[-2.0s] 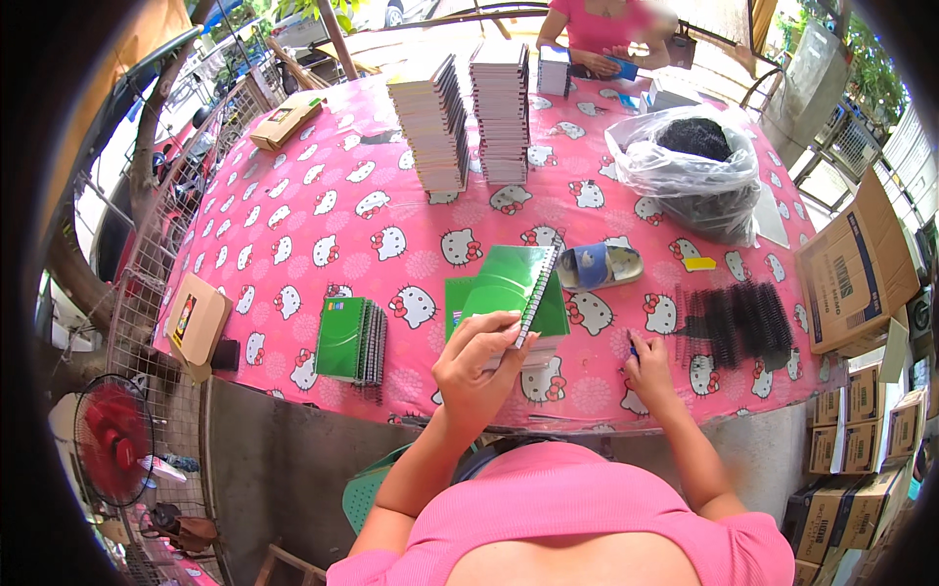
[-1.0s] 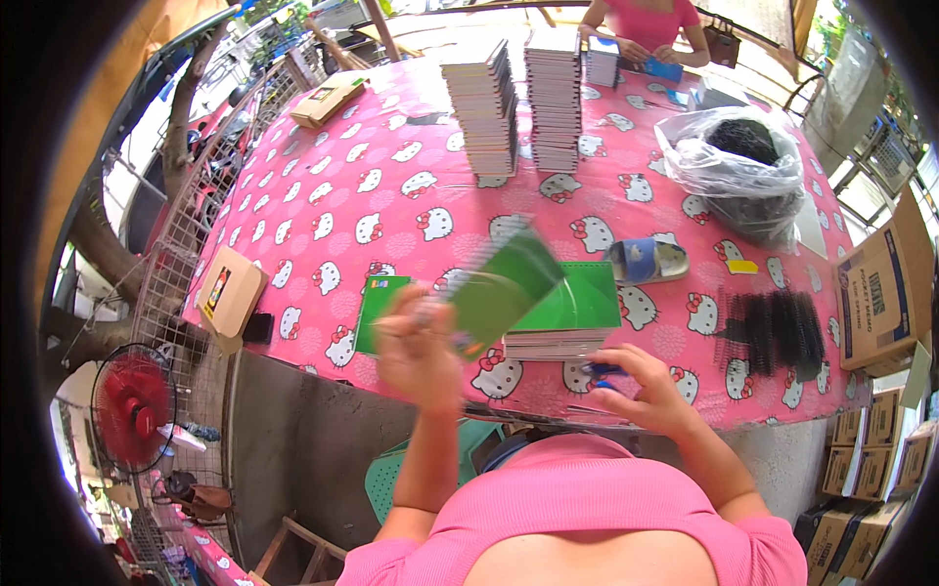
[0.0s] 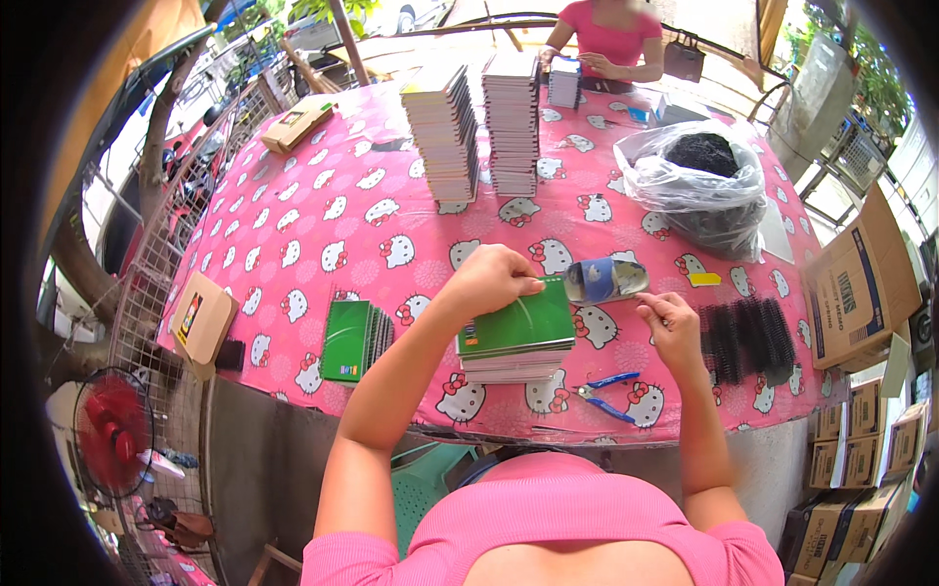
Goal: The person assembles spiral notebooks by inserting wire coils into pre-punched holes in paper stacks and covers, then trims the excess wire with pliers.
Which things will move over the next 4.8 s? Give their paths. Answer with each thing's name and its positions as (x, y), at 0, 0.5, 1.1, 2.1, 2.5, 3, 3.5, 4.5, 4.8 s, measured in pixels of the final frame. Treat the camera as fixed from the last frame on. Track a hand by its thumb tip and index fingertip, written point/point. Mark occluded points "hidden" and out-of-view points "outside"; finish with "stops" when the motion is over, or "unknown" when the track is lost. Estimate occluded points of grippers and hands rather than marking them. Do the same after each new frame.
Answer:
blue-handled pliers: (603, 394) (603, 394) (603, 394) (603, 394) (603, 394) (603, 394) (603, 394) (554, 402) (579, 403)
blue slide sandal: (606, 280) (606, 280) (606, 280) (606, 280) (600, 238) (624, 218) (582, 248) (595, 307) (595, 307)
green notebook: (516, 318) (532, 295) (533, 292) (526, 309) (524, 306) (537, 302) (524, 305) (518, 318) (344, 306)
black spiral coil: (634, 296) (623, 292) (602, 283) (589, 299) (615, 304) (565, 279) (535, 286) (542, 324) (344, 292)
left hand: (537, 286)/(528, 284) (542, 288)/(542, 271) (538, 286)/(540, 261) (535, 303)/(530, 283) (539, 306)/(527, 281) (512, 284)/(498, 256) (479, 308)/(469, 281) (522, 357)/(517, 355) (302, 299)/(295, 288)
right hand: (638, 314)/(641, 297) (614, 299)/(612, 277) (597, 281)/(582, 260) (583, 286)/(579, 282) (611, 269)/(615, 243) (603, 257)/(587, 225) (615, 261)/(615, 237) (560, 400)/(559, 378) (580, 410)/(590, 384)

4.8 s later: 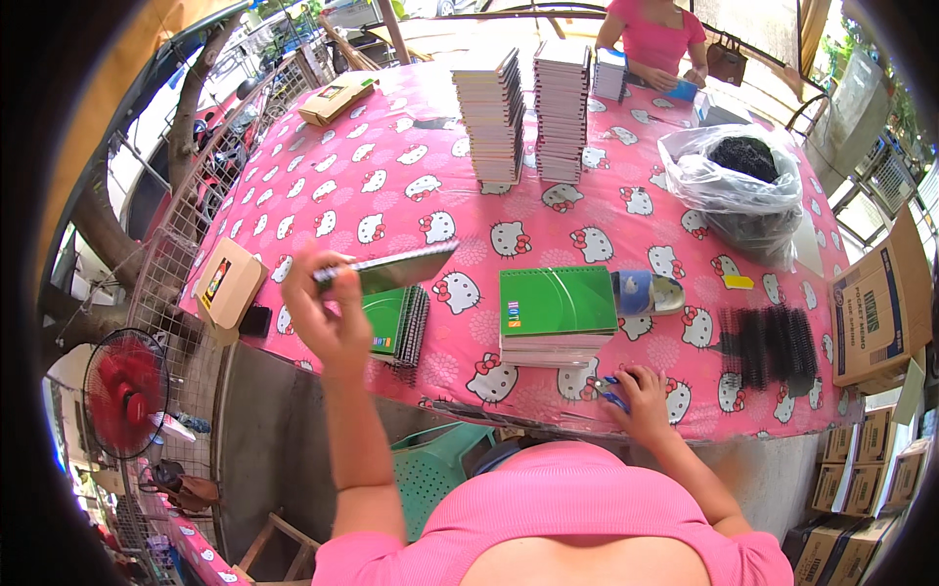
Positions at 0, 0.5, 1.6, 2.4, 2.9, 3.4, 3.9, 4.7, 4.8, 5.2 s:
blue-handled pliers: (610, 391) (619, 391) (619, 391) (619, 391) (619, 391) (619, 391) (619, 391) (619, 391) (619, 391) (626, 379)
blue slide sandal: (646, 293) (646, 293) (646, 293) (646, 293) (642, 287) (718, 241) (626, 244) (642, 284) (641, 291) (690, 279)
green notebook: (393, 271) (386, 316) stops
green notebook: (558, 300) (558, 300) (561, 300) (558, 301) (558, 302) (575, 293) (570, 289) (589, 286) (565, 267) (549, 287)
black spiral coil: hidden (719, 329) (652, 301) (635, 303) (645, 304) (664, 299) (621, 291) (593, 271) (565, 253) (574, 286)
left hand: (345, 264)/(338, 253) (440, 252)/(432, 214) (595, 303)/(576, 286) (578, 308)/(578, 288) (587, 304)/(580, 288) (596, 292)/(588, 252) (559, 280)/(542, 243) (543, 284)/(533, 261) (534, 283)/(517, 270) (559, 331)/(552, 323)
right hand: (608, 400)/(620, 374) (708, 328)/(722, 324) (634, 306)/(629, 287) (617, 306)/(628, 290) (649, 313)/(657, 286) (663, 271)/(646, 231) (645, 268)/(630, 233) (661, 301)/(665, 282) (656, 320)/(665, 295) (617, 399)/(626, 364)

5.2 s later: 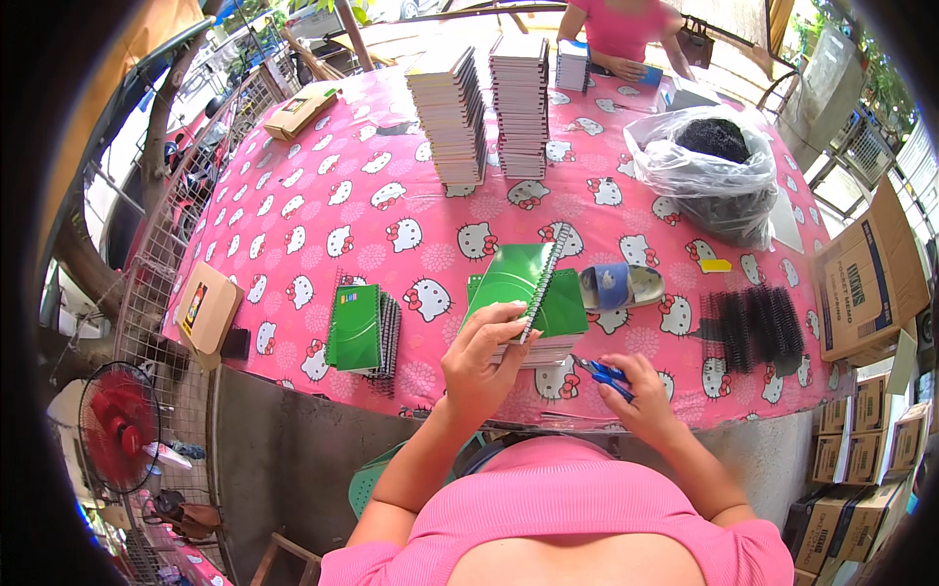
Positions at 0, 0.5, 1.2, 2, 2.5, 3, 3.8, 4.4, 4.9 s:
blue-handled pliers: (606, 375) (551, 384) (607, 384) stops
blue slide sandal: (621, 287) (621, 287) (621, 287) (621, 287) (621, 287) (621, 287) (621, 287) (619, 278) (699, 238)
green notebook: (516, 289) (517, 297) (355, 319) stops
green notebook: (563, 306) (563, 306) (563, 306) (543, 297) (557, 289) (548, 295) (546, 304) (550, 301) (555, 300)
black spiral coil: hidden hidden hidden hidden (704, 320) (632, 292) (616, 302) (641, 292) (632, 303)
left hand: (530, 332)/(522, 326) (510, 337)/(512, 336) (313, 336)/(324, 329) (402, 289)/(358, 245) (579, 295)/(576, 281) (578, 298)/(571, 284) (570, 306)/(567, 281) (562, 302)/(549, 279) (565, 300)/(551, 262)
right hand: (598, 396)/(605, 359) (574, 366)/(545, 379) (630, 327)/(642, 311) (585, 290)/(599, 274) (697, 322)/(705, 316) (619, 297)/(620, 273) (588, 304)/(602, 290) (632, 300)/(636, 266) (630, 265)/(625, 236)

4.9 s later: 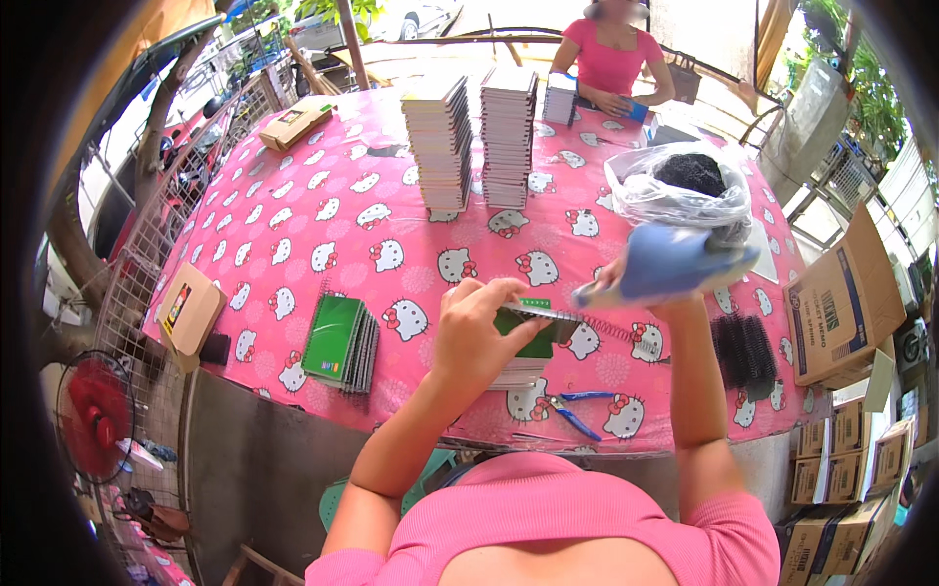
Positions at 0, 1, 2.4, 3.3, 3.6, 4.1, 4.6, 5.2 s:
blue-handled pliers: (575, 409) (575, 409) (522, 395) (590, 411) stops
blue slide sandal: (668, 267) (520, 252) (591, 308) stops
green notebook: (525, 322) (525, 318) (499, 313) (333, 337) stops
green notebook: hidden (498, 341) (498, 341) (554, 305) (494, 334) (511, 333) stops
black spiral coil: (599, 327) (531, 305) (521, 312) hidden hidden hidden hidden hidden
black spiral coil: hidden hidden hidden hidden hidden (672, 354) (595, 336) (578, 330)
left hand: (535, 322)/(523, 286) (469, 310)/(460, 279) (493, 350)/(489, 346) (375, 299)/(349, 255) (484, 322)/(441, 266) (521, 318)/(522, 310) (530, 330)/(525, 311) (532, 332)/(527, 313)
right hand: (600, 292)/(596, 265) (556, 266)/(545, 234) (542, 395)/(526, 395) (571, 323)/(586, 307) (522, 342)/(537, 321) (673, 350)/(682, 345) (577, 340)/(574, 316) (577, 334)/(565, 320)

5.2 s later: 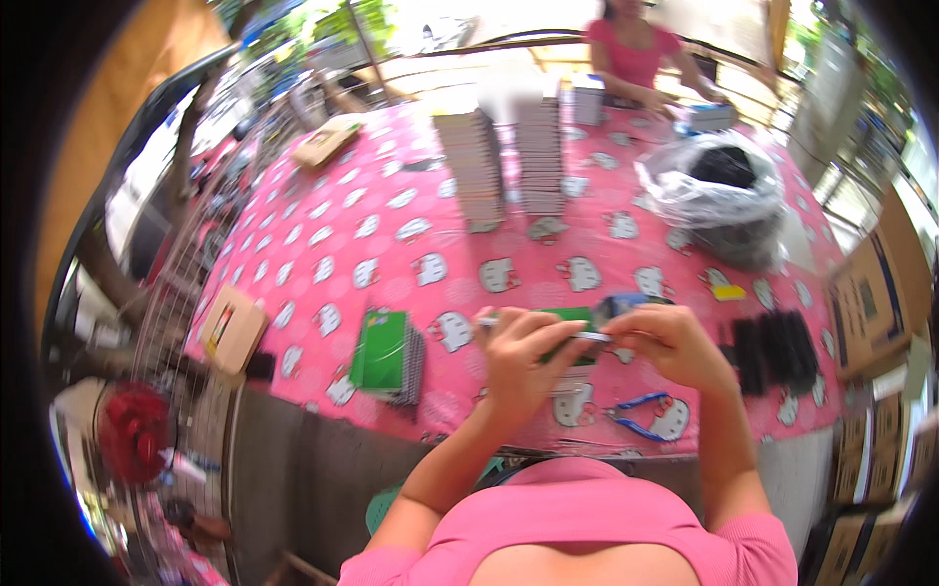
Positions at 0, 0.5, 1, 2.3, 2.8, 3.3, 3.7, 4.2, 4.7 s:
blue-handled pliers: (635, 415) (635, 415) (635, 415) (635, 415) (635, 415) (635, 415) (607, 396) (610, 402) (658, 405)
blue slide sandal: (631, 308) (631, 308) (631, 308) (642, 267) (613, 276) (635, 310) stops
green notebook: (555, 340) (573, 338) (557, 342) (574, 334) (554, 339) (534, 307) (542, 326) (490, 328) (387, 349)
black spiral coil: (625, 338) (627, 331) (618, 341) (616, 333) (578, 327) (565, 300) (566, 330) (472, 296) hidden
left hand: (580, 342)/(575, 323) (590, 340)/(586, 324) (567, 347)/(563, 326) (570, 329)/(551, 296) (516, 332)/(506, 305) (559, 364)/(548, 359) (553, 373)/(551, 361) (424, 336)/(412, 352) (346, 365)/(351, 354)
right hand: (625, 343)/(613, 329) (623, 332)/(625, 317) (645, 293)/(637, 286) (633, 293)/(633, 269) (602, 295)/(592, 264) (638, 386)/(654, 346) (601, 412)/(620, 370) (612, 413)/(611, 401) (438, 426)/(433, 385)

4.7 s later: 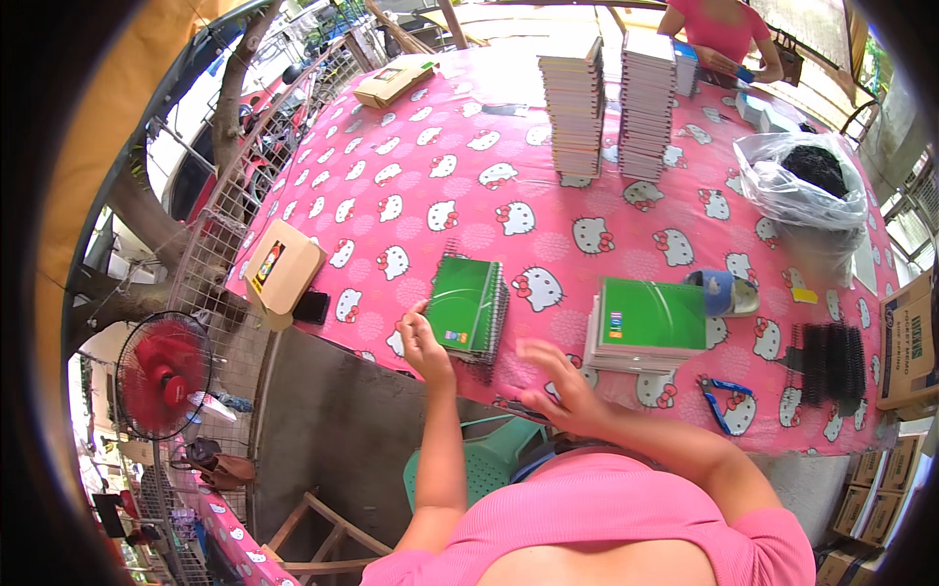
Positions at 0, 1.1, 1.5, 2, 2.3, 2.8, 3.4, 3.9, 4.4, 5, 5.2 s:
green notebook: (462, 303) (466, 306) (482, 284) stops
green notebook: (653, 314) (653, 314) (654, 322) (637, 303) (626, 301) (651, 318) stops
black spiral coil: hidden hidden hidden hidden hidden (777, 348) (784, 336) (711, 330) (707, 357) (704, 327) (704, 326)
left hand: (414, 318)/(420, 305) (404, 333)/(426, 312) (406, 329)/(399, 300) (624, 312)/(589, 255) (668, 321)/(665, 270) (664, 303)/(670, 291) (671, 315)/(666, 298) (669, 319)/(667, 303) stops
right hand: (522, 395)/(521, 350) (511, 249)/(509, 244) (685, 303)/(719, 280) (672, 320)/(695, 303) (656, 320)/(676, 303) (774, 341)/(786, 344) (779, 326)/(786, 326) (706, 322)/(706, 306) (696, 331)/(699, 319) (695, 330)/(708, 306) (692, 331)/(710, 308)

